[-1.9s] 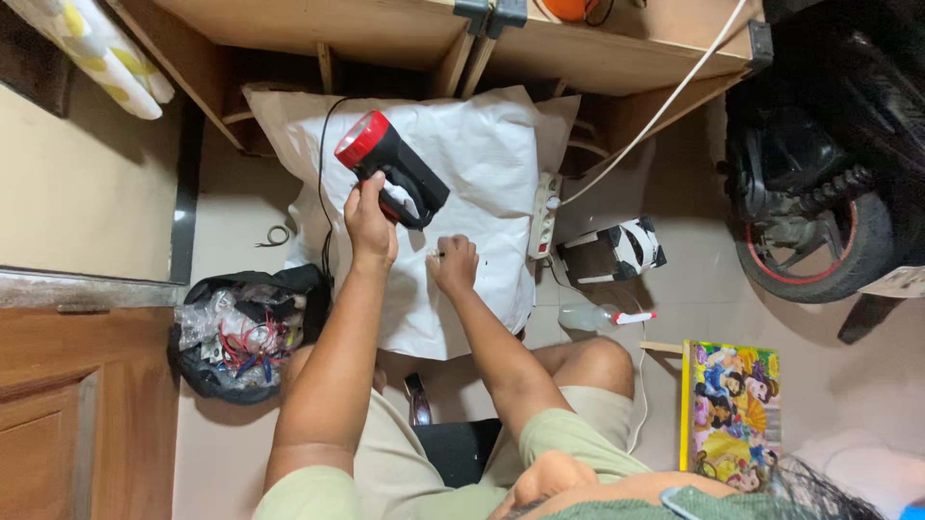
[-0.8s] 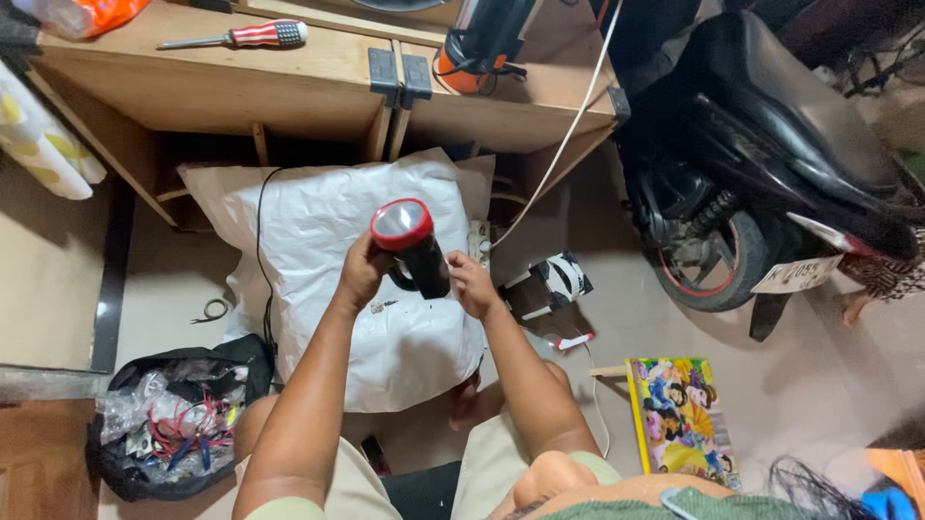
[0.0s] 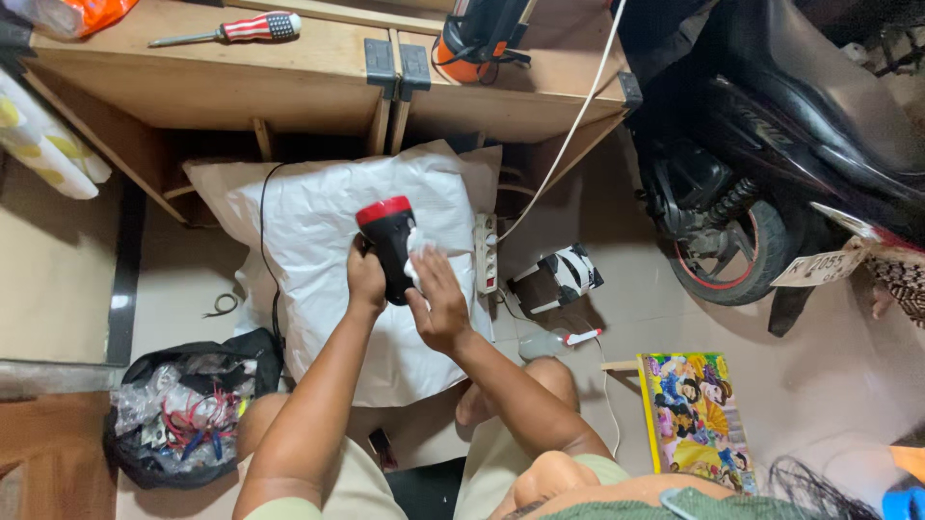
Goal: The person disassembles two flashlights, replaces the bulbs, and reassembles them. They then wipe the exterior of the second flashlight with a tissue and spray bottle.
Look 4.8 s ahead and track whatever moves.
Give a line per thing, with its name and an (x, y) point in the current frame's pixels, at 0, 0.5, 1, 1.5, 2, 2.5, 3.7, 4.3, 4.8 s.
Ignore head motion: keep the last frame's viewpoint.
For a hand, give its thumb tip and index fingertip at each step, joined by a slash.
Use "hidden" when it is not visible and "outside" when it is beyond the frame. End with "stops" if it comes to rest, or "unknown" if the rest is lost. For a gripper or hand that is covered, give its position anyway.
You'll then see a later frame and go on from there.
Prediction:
black flashlight with red rim: (390, 248) (374, 246) (405, 271) (413, 286) (413, 275) (393, 254) (382, 257) (390, 250) (381, 230)
crumpled white tissue: (416, 253) (412, 266) (431, 259) (403, 272) (374, 267) (362, 247) (364, 268) (365, 243) (337, 224)
clear spray bottle with red and white trigger: (548, 345) (548, 345) (548, 345) (548, 345) (562, 339) (569, 329) (483, 379) (537, 350) (459, 402)
left hand: (376, 242)/(379, 227) (354, 243)/(359, 227) (418, 269)/(386, 233) (393, 263)/(402, 268) (373, 256)/(386, 257) (358, 237)/(365, 222) (355, 248)/(370, 222) (357, 231)/(378, 240) (337, 229)/(355, 235)
right hand: (411, 292)/(418, 258) (422, 293)/(415, 267) (436, 274)/(443, 267) (603, 294)/(613, 285) (548, 324)/(590, 325) (571, 312)/(579, 295) (478, 325)/(458, 306) (525, 297)/(501, 280) (443, 364)/(436, 343)

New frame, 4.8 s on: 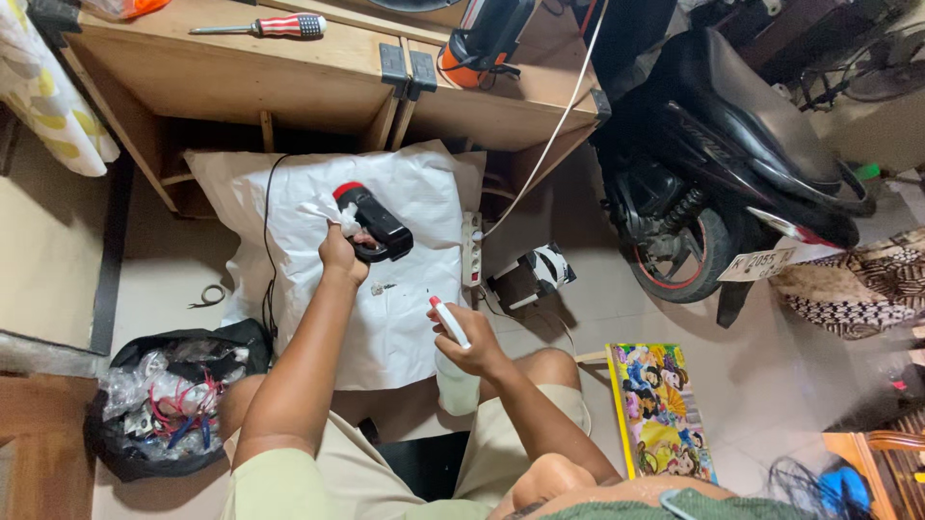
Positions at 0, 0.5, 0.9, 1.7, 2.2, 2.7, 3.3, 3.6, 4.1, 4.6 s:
black flashlight with red rim: (374, 221) (378, 254) (375, 256) (394, 252) (408, 250) (405, 245) (402, 244) (411, 249) (421, 251) (423, 253)
crumpled white tissue: (332, 214) (363, 224) (366, 223) (380, 250) (383, 254) (406, 252) (424, 234) (424, 226) (438, 237) (449, 229)
clear spray bottle with red and white trigger: (455, 364) (442, 372) (446, 364) (543, 330) (540, 338) (548, 326) stops
left hand: (332, 219)/(350, 225) (365, 232)/(346, 221) (367, 234)/(338, 219) (372, 245)/(376, 216) (378, 240)/(382, 218) (392, 248)/(390, 210) (400, 247)/(369, 210) (417, 269)/(394, 220) (423, 277)/(409, 226) (423, 279)/(411, 228)
right hand: (438, 335)/(431, 317) (421, 340)/(419, 323) (430, 337)/(427, 316) (539, 310)/(559, 307) (541, 329)/(574, 329) (501, 288)/(503, 269) (437, 252)/(437, 244) (437, 235)/(433, 224) (446, 251)/(440, 240) (450, 237)/(449, 230)

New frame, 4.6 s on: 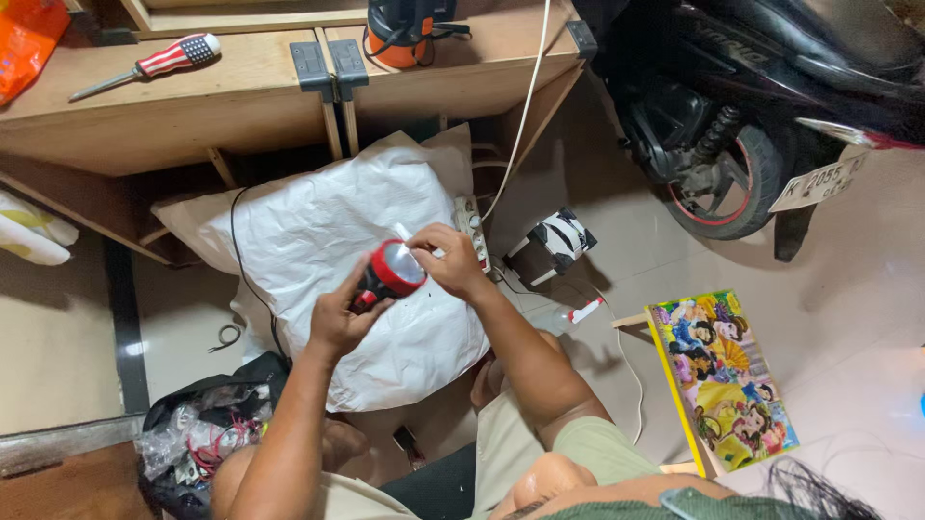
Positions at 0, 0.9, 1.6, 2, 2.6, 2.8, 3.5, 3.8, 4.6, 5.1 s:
black flashlight with red rim: (387, 276) (380, 275) (381, 271) (356, 264) (375, 269) (364, 264) (346, 253) (388, 276) (367, 270) (389, 281)
crumpled white tissue: (409, 243) (385, 236) (388, 244) (371, 272) (377, 248) (368, 267) (372, 290) (392, 226) (393, 266) (412, 245)
left hand: (394, 304)/(366, 251) (356, 257)/(357, 235) (366, 262)/(350, 237) (314, 254)/(339, 244) (342, 252)/(359, 252) (353, 254)/(332, 235) (326, 247)/(333, 252) (361, 256)/(368, 271) (333, 255)/(371, 254) (356, 263)/(387, 276)
right hand: (413, 251)/(409, 243) (393, 247)/(390, 236) (389, 261)/(384, 251) (384, 294)/(373, 283) (394, 259)/(387, 247) (383, 282)/(371, 267) (381, 303)/(378, 298) (407, 236)/(401, 225) (406, 273)/(400, 267) (423, 250)/(419, 244)

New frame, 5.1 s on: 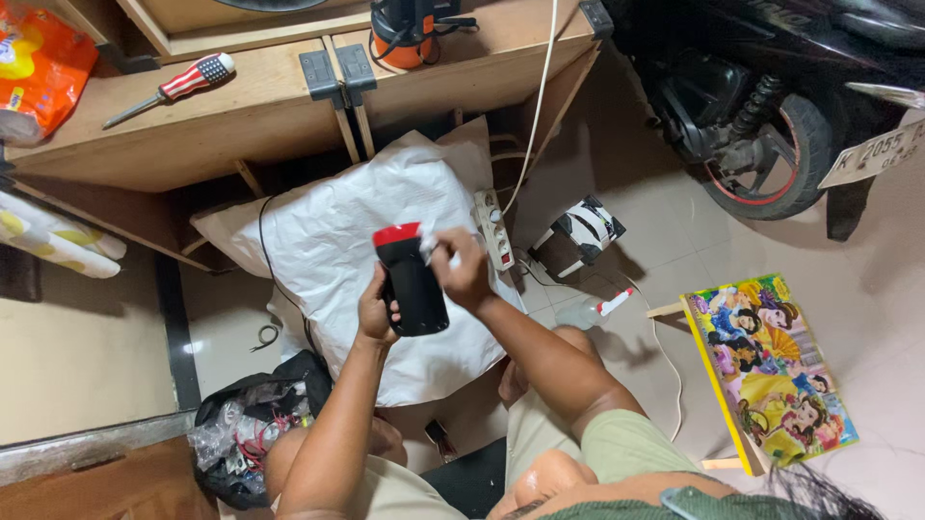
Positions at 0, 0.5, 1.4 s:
black flashlight with red rim: (410, 279) (421, 282) (385, 271)
crumpled white tissue: (429, 243) (414, 244) (394, 279)
left hand: (378, 262)/(407, 274) (385, 260)/(405, 269) (373, 256)/(379, 247)
right hand: (441, 248)/(436, 242) (434, 239)/(428, 236) (410, 292)/(404, 285)

